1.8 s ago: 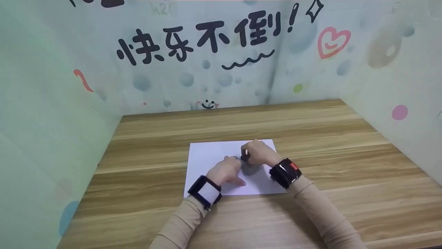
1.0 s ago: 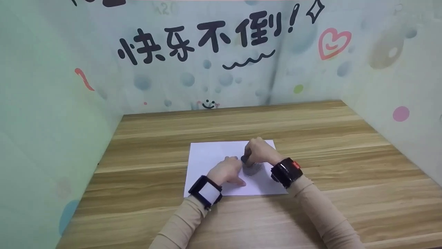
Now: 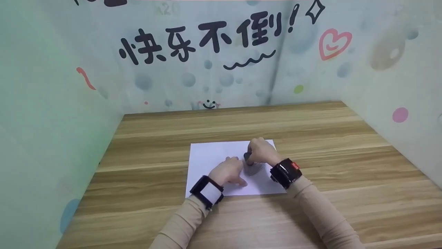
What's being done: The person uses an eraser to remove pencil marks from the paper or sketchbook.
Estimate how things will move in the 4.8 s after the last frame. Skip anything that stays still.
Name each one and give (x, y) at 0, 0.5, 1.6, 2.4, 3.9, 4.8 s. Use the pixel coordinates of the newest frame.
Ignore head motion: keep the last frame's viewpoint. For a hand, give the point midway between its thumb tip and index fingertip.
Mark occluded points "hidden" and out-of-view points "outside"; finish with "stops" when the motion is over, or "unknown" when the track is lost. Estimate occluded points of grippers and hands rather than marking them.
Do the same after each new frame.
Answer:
dark gray eraser: (247, 157) (246, 161) (246, 166) (248, 161) (251, 158) (255, 161)

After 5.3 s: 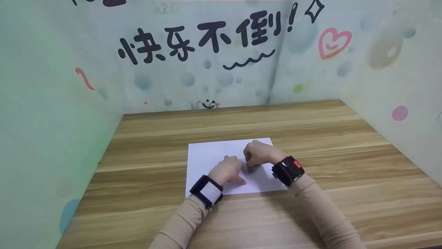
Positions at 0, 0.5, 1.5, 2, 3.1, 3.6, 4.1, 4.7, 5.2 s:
right hand: (247, 158) (247, 158) (247, 159) (247, 163) (247, 165) stops

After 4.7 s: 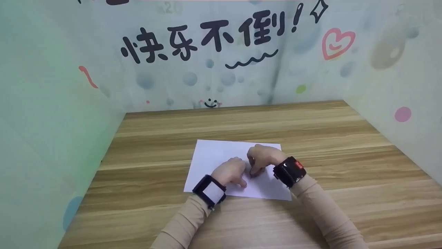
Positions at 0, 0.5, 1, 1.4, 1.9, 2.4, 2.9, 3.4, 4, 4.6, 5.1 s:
dark gray eraser: (252, 171) (253, 171) (249, 170) (249, 164) (251, 165) (247, 170) (251, 170) (248, 171) (248, 172) (248, 168) (254, 155)
right hand: (253, 166) (252, 165) (249, 167) (250, 166) (249, 166) (249, 168) (250, 168) (251, 168) (250, 167) (249, 168) (254, 152)

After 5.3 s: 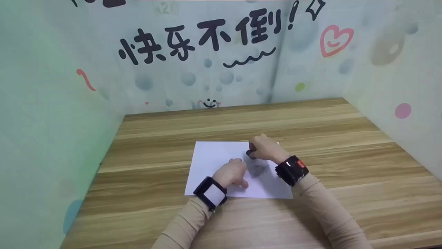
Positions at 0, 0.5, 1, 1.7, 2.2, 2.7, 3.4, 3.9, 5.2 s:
white paper sheet with pencil marks: (238, 169) (238, 169) (238, 169) (238, 171) (238, 170) (237, 170) (237, 170) (232, 163) (231, 163)
left hand: (242, 177) (242, 177) (241, 177) (240, 178) (241, 178) (240, 179) (240, 178) (236, 170) (244, 165)

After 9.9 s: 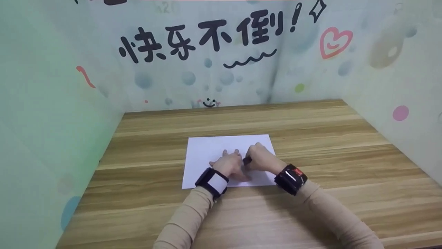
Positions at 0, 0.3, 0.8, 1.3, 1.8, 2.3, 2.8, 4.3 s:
dark gray eraser: (247, 160) (250, 158) (251, 150) (247, 149) (246, 150) (246, 155) (244, 148) (246, 159)
right hand: (249, 160) (251, 158) (249, 151) (248, 149) (247, 150) (248, 152) (247, 149) (249, 158)

